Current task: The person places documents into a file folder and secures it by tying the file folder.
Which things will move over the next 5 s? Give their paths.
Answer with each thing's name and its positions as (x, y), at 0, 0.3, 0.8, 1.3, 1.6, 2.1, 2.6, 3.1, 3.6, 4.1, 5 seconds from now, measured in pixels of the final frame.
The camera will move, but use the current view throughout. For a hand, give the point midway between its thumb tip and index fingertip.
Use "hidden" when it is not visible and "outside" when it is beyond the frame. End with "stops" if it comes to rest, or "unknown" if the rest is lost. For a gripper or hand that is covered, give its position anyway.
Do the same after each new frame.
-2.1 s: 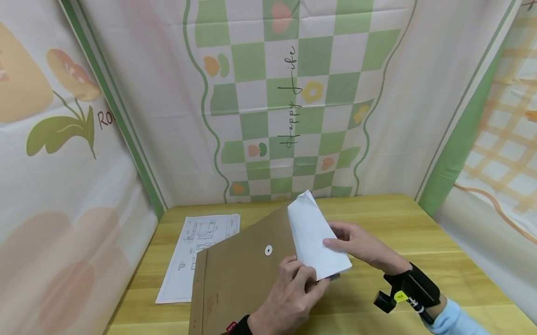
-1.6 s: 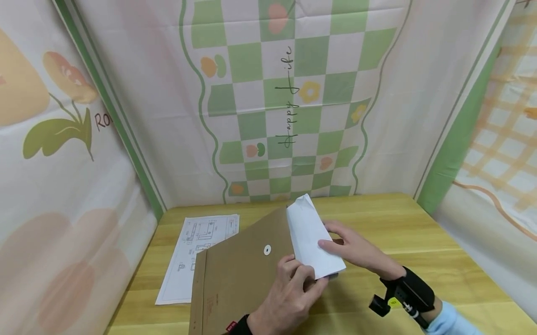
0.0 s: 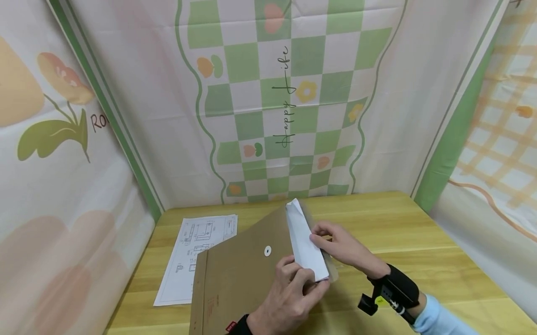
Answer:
brown kraft file folder: (248, 274) (248, 274) (247, 275) (242, 277) (242, 278) (243, 274) (215, 266) (185, 265) (165, 264) (170, 265) (177, 267)
blank white paper sheets: (305, 241) (302, 244) (300, 246) (295, 243) (294, 244) (292, 245) (253, 226) (214, 220) (190, 215) (199, 218) (205, 220)
left hand: (333, 283) (334, 285) (334, 287) (329, 285) (331, 287) (325, 283) (284, 261) (242, 248) (219, 243) (224, 247) (231, 249)
right hand: (320, 240) (315, 243) (312, 245) (310, 246) (306, 251) (307, 237) (311, 227) (304, 241) (296, 244) (274, 240) (245, 283)

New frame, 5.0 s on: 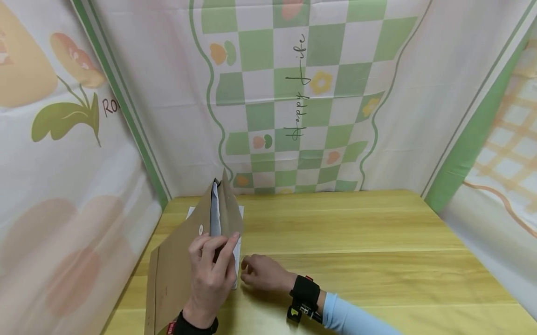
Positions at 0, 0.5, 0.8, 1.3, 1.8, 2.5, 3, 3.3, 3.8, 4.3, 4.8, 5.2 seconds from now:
stack of printed technical drawings: (237, 248) (238, 250) (238, 251) (241, 251) (248, 255) (250, 256) (263, 254) stops
right hand: (250, 275) (241, 291) (242, 291) (244, 288) (280, 271) (279, 272) (314, 246) (315, 240) stops

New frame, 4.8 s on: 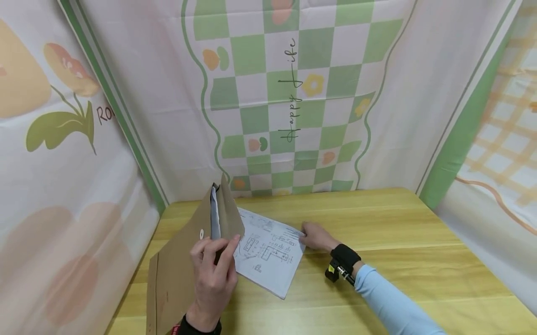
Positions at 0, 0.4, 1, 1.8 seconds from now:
stack of printed technical drawings: (262, 252) (263, 252) (280, 247) (313, 241)
right hand: (310, 240) (312, 241) (329, 231) (367, 222)

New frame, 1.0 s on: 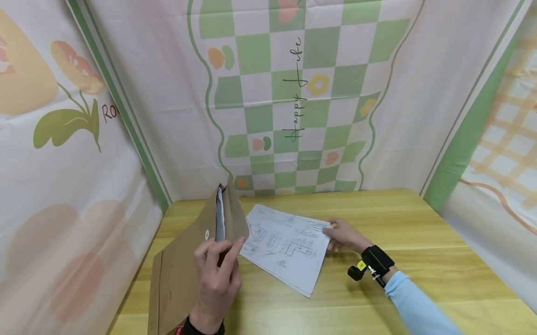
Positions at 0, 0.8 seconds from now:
stack of printed technical drawings: (283, 247) (316, 241)
right hand: (333, 231) (371, 223)

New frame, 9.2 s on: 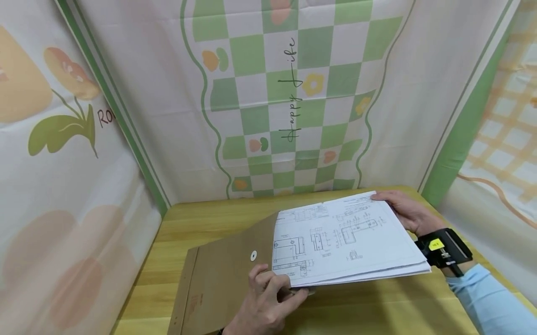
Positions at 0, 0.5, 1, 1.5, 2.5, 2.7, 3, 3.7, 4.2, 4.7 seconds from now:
stack of printed technical drawings: (338, 239) (334, 240) (330, 240) (325, 241) (322, 240) (322, 241) (322, 239) (316, 240) stops
right hand: (378, 200) (374, 198) (369, 196) (363, 196) (374, 210) (378, 221) (375, 223) (362, 223) (358, 225) (358, 224)

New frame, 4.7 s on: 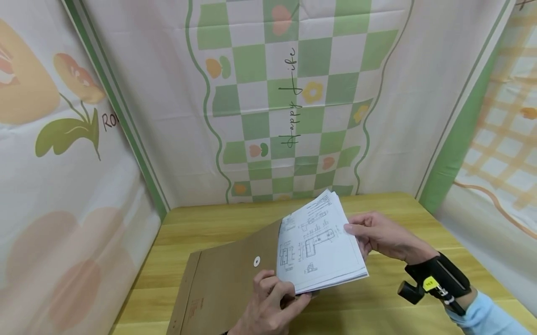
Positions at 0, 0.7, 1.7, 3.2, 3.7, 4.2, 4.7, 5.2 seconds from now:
stack of printed technical drawings: (311, 246) (307, 247) (301, 250) (296, 253) (293, 256) (291, 258) (289, 255) (287, 254)
right hand: (353, 232) (345, 235) (333, 242) (316, 247) (308, 249) (303, 255) (297, 255) (293, 254)

